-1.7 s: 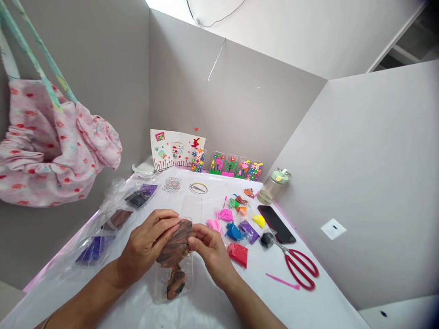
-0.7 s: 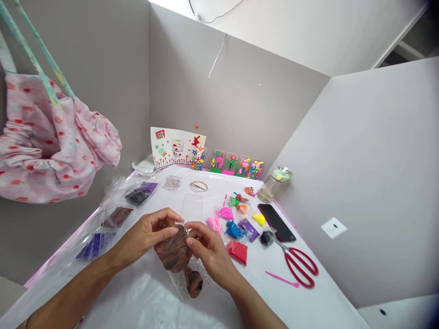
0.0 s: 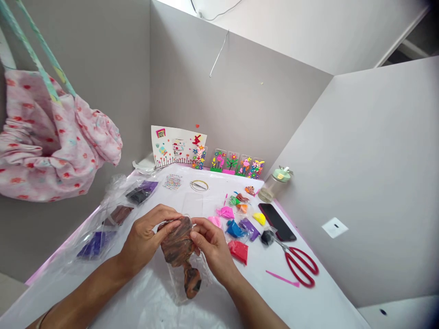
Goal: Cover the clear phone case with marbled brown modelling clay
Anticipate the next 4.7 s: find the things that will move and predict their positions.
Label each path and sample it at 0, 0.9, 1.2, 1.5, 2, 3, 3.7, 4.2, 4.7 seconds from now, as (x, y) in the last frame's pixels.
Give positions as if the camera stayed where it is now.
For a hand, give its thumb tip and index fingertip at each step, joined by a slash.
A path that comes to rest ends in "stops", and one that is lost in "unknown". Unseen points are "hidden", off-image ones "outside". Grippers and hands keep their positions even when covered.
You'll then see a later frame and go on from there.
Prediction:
clear phone case with marbled brown clay: (183, 256) (183, 254) (181, 258) (179, 261) (177, 266) (185, 258) (185, 251) (184, 249) (186, 247)
left hand: (179, 221)/(184, 220) (178, 220)/(182, 210) (180, 222)/(183, 213) (180, 223)/(183, 214) (182, 222)/(178, 230) (179, 226)/(190, 213) (180, 227)/(189, 212) (178, 219)/(182, 205) (178, 216)/(180, 217)
right hand: (191, 231)/(186, 224) (190, 233)/(185, 225) (188, 236)/(182, 228) (187, 238)/(180, 230) (184, 241)/(177, 232) (190, 232)/(186, 225) (194, 229)/(189, 221) (196, 226)/(190, 218) (197, 224)/(192, 217)

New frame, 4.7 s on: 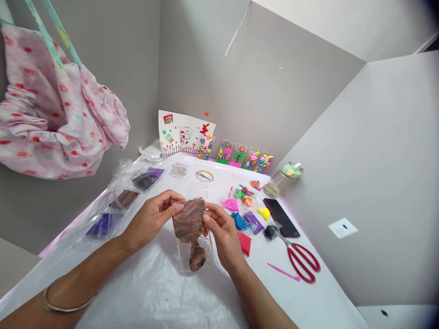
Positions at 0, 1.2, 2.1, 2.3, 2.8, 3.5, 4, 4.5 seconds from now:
clear phone case with marbled brown clay: (193, 235) (192, 198) (209, 197) (208, 199) (208, 198) (203, 202) stops
left hand: (185, 204)/(187, 206) (173, 193)/(168, 187) (192, 214)/(193, 217) (190, 212)/(187, 220) (192, 217)/(192, 208) (191, 221)/(187, 227) (189, 210)/(187, 228) (190, 224)/(187, 226)
right hand: (204, 214)/(199, 206) (195, 226)/(192, 209) (217, 206)/(208, 200) (215, 207)/(206, 202) (216, 205)/(207, 201) (216, 207)/(206, 203) stops

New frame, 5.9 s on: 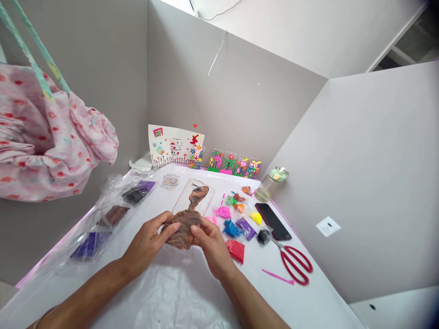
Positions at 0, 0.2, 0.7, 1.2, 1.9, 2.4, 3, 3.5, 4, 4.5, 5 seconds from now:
clear phone case with marbled brown clay: (189, 215) (189, 215) (191, 213) (188, 216) (192, 213) (190, 213) (187, 216) (186, 216) (186, 217) (182, 221) (181, 220)
left hand: (180, 223)/(175, 233) (179, 222)/(178, 232) (179, 219)/(182, 225) (181, 224)/(184, 225) (177, 219)/(178, 225) (171, 212)/(175, 228) (179, 218)/(177, 223) (174, 213)/(177, 223) (178, 221)/(174, 230) (181, 222)/(173, 229) (178, 219)/(176, 228)
right hand: (193, 227)/(183, 220) (193, 226)/(184, 220) (195, 225)/(185, 218) (192, 228)/(182, 222) (196, 224)/(186, 220) (196, 224)/(187, 221) (193, 228)/(183, 224) (192, 227)/(183, 223) (191, 229)/(182, 224) (187, 233)/(177, 228) (187, 233)/(179, 234)

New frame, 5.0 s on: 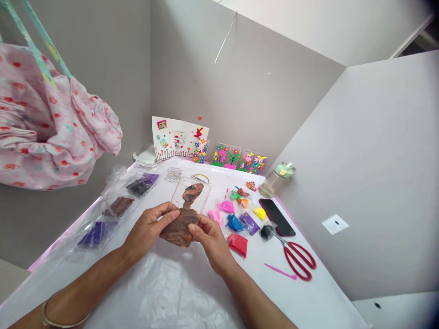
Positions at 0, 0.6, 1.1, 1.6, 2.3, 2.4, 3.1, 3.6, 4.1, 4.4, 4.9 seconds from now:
left hand: (182, 211)/(180, 220) (177, 205)/(182, 217) (177, 204)/(186, 214) (181, 213)/(180, 217) (171, 200)/(180, 213) (174, 202)/(180, 213) (177, 209)/(175, 218) (176, 206)/(175, 218) (176, 207)/(177, 216) (172, 201)/(178, 215) (175, 202)/(180, 214)
right hand: (191, 225)/(183, 226) (192, 224)/(183, 223) (194, 223)/(184, 218) (189, 228)/(180, 226) (191, 225)/(183, 227) (191, 224)/(184, 225) (191, 225)/(183, 224) (190, 225)/(183, 226) (191, 225)/(182, 225) (191, 224)/(182, 221) (195, 220)/(185, 217)

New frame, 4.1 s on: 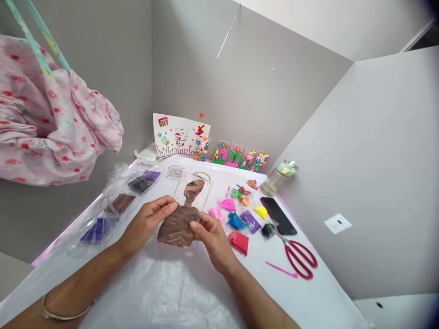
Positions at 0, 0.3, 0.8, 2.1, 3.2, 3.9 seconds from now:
left hand: (177, 204)/(178, 214) (173, 198)/(179, 212) (177, 199)/(181, 211) (177, 199)/(177, 211) (178, 204)/(182, 204) (176, 199)/(185, 202)

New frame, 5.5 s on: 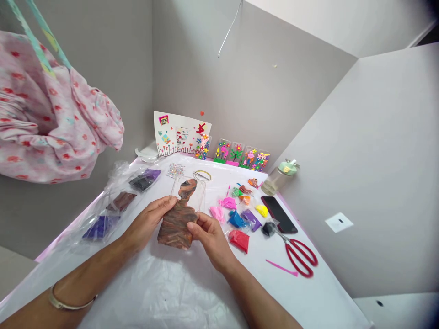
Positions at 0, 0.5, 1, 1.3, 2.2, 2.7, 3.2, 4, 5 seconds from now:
left hand: (180, 201)/(185, 208) (182, 205)/(182, 207) (180, 203)/(184, 207) (184, 208)/(180, 211) (182, 207)/(176, 215) (186, 211)/(182, 212) (182, 205)/(181, 213) (179, 199)/(181, 206) (184, 206)/(180, 205)
right hand: (189, 223)/(184, 227) (183, 229)/(181, 235) (191, 221)/(185, 226) (191, 221)/(187, 226) (193, 219)/(187, 223) (196, 217)/(190, 222) (194, 219)/(188, 222) (197, 215)/(192, 222) (191, 221)/(187, 226)

